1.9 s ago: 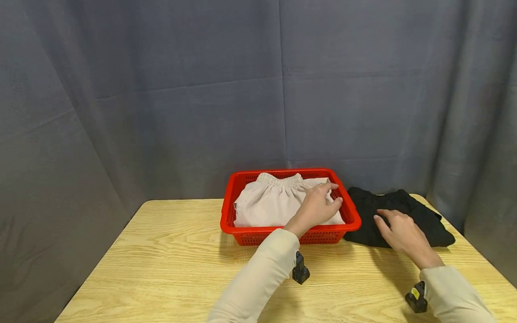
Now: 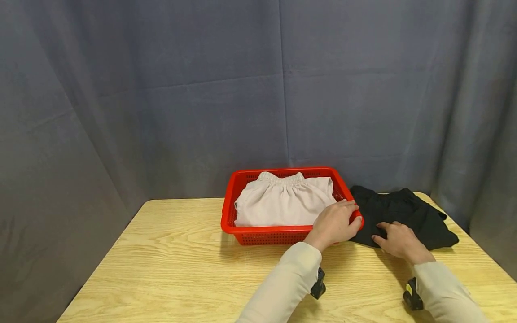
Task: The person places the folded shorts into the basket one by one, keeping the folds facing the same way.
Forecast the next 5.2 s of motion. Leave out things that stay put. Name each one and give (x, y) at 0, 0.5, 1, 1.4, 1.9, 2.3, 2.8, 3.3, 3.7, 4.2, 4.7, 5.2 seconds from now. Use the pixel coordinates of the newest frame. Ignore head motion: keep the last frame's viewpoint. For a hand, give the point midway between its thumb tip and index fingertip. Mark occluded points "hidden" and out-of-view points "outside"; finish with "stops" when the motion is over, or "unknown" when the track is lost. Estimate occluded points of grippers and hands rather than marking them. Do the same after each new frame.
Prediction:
black folded shorts: (402, 216) (401, 218) (405, 226) (409, 237) (414, 254) (419, 267) (423, 274) stops
left hand: (355, 209) (354, 209) (354, 208) (355, 209) (355, 209) (354, 209) (354, 209) (355, 210) (356, 210) (366, 214) (354, 218) (349, 235)
right hand: (371, 228) (372, 231) (376, 240) (381, 254) (388, 272) (392, 287) (394, 297) (394, 302) (394, 300) (396, 281) (410, 250) (429, 237)

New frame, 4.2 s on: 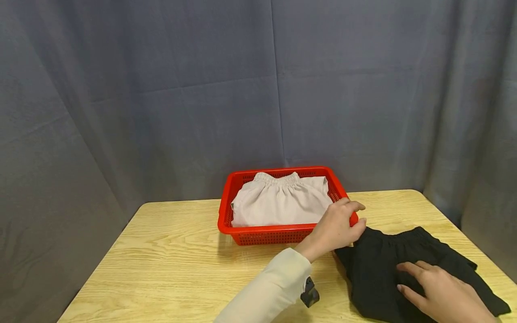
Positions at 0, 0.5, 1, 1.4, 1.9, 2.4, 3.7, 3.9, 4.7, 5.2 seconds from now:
black folded shorts: (416, 271) (416, 271) (416, 271) (414, 272) (414, 273) (415, 275) (413, 277) (416, 272) (388, 240) hidden
left hand: (359, 211) (348, 216) (344, 232) (347, 241) (353, 250) (356, 249) (368, 250) (371, 248) (338, 216) unknown
right hand: (389, 276) (402, 245) (420, 232) (427, 238) (428, 246) (429, 249) (425, 263) (430, 261) (406, 222) unknown

